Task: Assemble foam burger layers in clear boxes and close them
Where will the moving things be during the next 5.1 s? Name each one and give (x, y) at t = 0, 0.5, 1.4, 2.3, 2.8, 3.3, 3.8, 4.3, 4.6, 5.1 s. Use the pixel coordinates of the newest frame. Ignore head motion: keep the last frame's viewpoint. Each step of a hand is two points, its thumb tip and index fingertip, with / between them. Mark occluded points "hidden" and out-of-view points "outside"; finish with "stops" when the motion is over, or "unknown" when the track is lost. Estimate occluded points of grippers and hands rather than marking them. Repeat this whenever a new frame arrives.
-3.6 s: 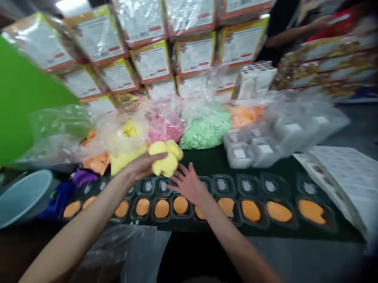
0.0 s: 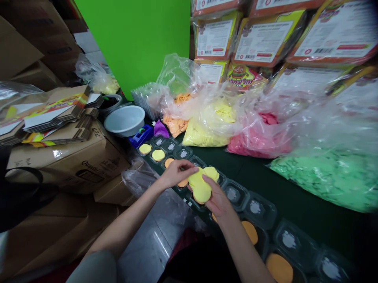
stack of yellow foam discs: (202, 183) (201, 187) (206, 191) (207, 200) (215, 198) (243, 215) (267, 222) (278, 240) (276, 243) (314, 266)
yellow foam disc: hidden hidden (187, 163) (183, 178) stops
yellow foam disc: hidden hidden hidden hidden (202, 169) (201, 191) stops
left hand: (193, 167)/(192, 167) (172, 157)/(170, 155) (190, 159)/(186, 159) (185, 173)/(187, 174) (209, 170)/(203, 168) (207, 193)/(210, 185) (271, 227)/(264, 221) (225, 215)/(228, 212) (262, 224)/(253, 215) (294, 231)/(271, 219)
right hand: (200, 176)/(199, 171) (198, 179)/(197, 170) (205, 179)/(200, 174) (203, 189)/(197, 182) (215, 186)/(209, 180) (245, 208)/(240, 190) (269, 206)/(258, 196) (290, 236)/(278, 214) (295, 241)/(278, 215) (320, 260)/(306, 236)

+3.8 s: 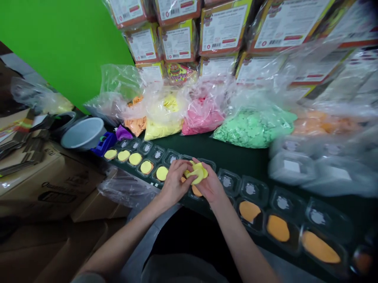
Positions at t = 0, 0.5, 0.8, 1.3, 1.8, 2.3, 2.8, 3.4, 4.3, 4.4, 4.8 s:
stack of yellow foam discs: (197, 172) (207, 181) (205, 184) (226, 187) (240, 185) (247, 187) (261, 203) (274, 215) (313, 226) (318, 231) (316, 234)
yellow foam disc: hidden hidden hidden (201, 175) (198, 181) (202, 188) (201, 187) stops
yellow foam disc: hidden hidden hidden hidden hidden hidden (220, 190) (222, 198) (214, 192) stops
yellow foam disc: hidden hidden hidden hidden hidden hidden hidden hidden (294, 219) (286, 229) (275, 214)
left hand: (196, 173)/(193, 171) (181, 182)/(182, 179) (196, 175)/(194, 172) (203, 169)/(197, 169) (201, 175)/(196, 174) (202, 185)/(204, 181) (234, 190)/(226, 188) (226, 199)/(229, 195) (276, 209)/(269, 201) (267, 214)/(266, 206) (257, 207)/(260, 208)
right hand: (199, 162)/(194, 159) (209, 175)/(208, 166) (210, 176)/(207, 166) (226, 182)/(223, 172) (242, 181)/(242, 172) (253, 184)/(249, 172) (262, 197)/(258, 185) (278, 210)/(269, 196) (321, 222)/(314, 208) (329, 227)/(321, 213) (327, 230)/(316, 215)

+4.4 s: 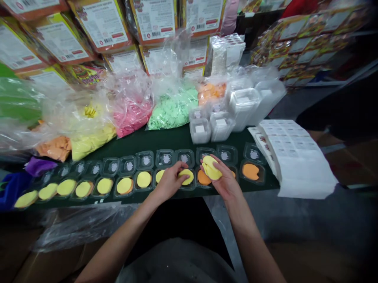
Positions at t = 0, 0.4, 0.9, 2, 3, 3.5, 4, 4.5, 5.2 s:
stack of yellow foam discs: (211, 167) (210, 169) (212, 170) (211, 170) (212, 168) (230, 164) (225, 164) hidden hidden
yellow foam disc: (187, 177) (184, 171) (184, 176) (186, 167) (182, 174) stops
yellow foam disc: hidden hidden hidden hidden (206, 154) (208, 175) (203, 175) stops
yellow foam disc: hidden hidden hidden hidden hidden hidden hidden (232, 154) (232, 172)
yellow foam disc: hidden hidden hidden hidden hidden hidden hidden (247, 159) (254, 168)
clear clamshell box: (186, 168) (185, 170) (185, 168) (185, 159) (183, 165) stops
left hand: (187, 173)/(187, 167) (185, 172)/(186, 171) (184, 175)/(187, 176) (185, 172)/(191, 168) (206, 150)/(201, 152) (208, 170)/(212, 165) (219, 163)/(216, 161) (234, 148)/(228, 152) (234, 165)/(235, 161)
right hand: (212, 161)/(212, 154) (212, 163)/(210, 157) (214, 164)/(211, 158) (212, 165)/(210, 158) (210, 156)/(208, 155) (231, 163)/(231, 152) (228, 166)/(228, 149) (246, 160)/(249, 147) (260, 163)/(257, 155)

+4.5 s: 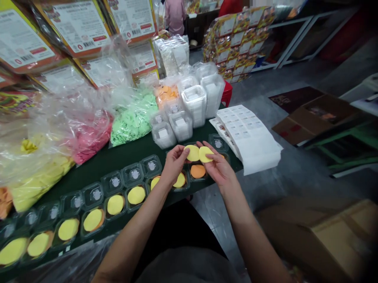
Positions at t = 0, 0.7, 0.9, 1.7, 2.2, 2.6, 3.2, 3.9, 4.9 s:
yellow foam disc: (192, 153) (200, 169) (199, 169) (196, 168) (196, 168) hidden hidden hidden hidden
yellow foam disc: (206, 154) (215, 160) (213, 159) (222, 159) (201, 162) hidden hidden hidden hidden
plastic bag of pink foam slices: (90, 138) (90, 138) (90, 138) (90, 138) (90, 138) (88, 134) (98, 135) (97, 135) (95, 136)
left hand: (191, 148)/(189, 152) (199, 162)/(200, 158) (211, 160)/(208, 157) (220, 160)/(222, 154) (128, 172)/(129, 165) (50, 118)/(56, 115) (76, 144)/(76, 143) (88, 140)/(84, 134) (75, 126)/(72, 120)
right hand: (205, 155)/(206, 142) (219, 153)/(216, 147) (217, 153)/(213, 146) (248, 156)/(245, 147) (168, 163)/(161, 156) (85, 154)/(87, 150) (99, 139)/(100, 136) (68, 157)/(65, 158) (77, 114)/(65, 117)

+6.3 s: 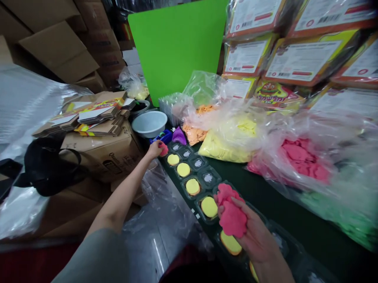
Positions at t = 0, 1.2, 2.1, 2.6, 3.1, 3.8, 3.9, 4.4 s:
stack of pink foam slices: (231, 211) (196, 186) (197, 189) (198, 189) (201, 191) (207, 195) stops
pink scalloped foam slice: hidden hidden hidden hidden (194, 162) (185, 166) stops
left hand: (165, 148)/(165, 146) (177, 151)/(175, 154) (170, 156)/(177, 155) (175, 161)/(180, 155) (195, 161)/(190, 161) (184, 165)/(185, 165) (187, 165)/(186, 165) (187, 169)/(188, 167)
right hand: (228, 200)/(221, 191) (193, 177)/(193, 172) (193, 180)/(193, 173) (194, 179)/(193, 173) (197, 179)/(196, 174) (204, 181)/(203, 175) stops

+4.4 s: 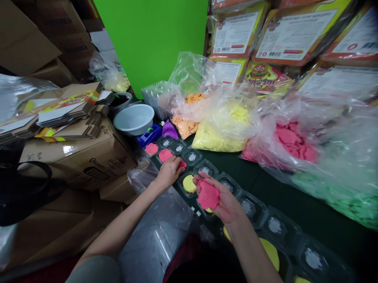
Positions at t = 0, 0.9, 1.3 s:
stack of pink foam slices: (208, 195) (212, 182) (203, 178)
left hand: (182, 166)/(183, 164) (202, 176)/(198, 174) (202, 177)/(191, 173)
right hand: (203, 180)/(202, 172) (212, 169)/(212, 163) (208, 175)/(211, 169)

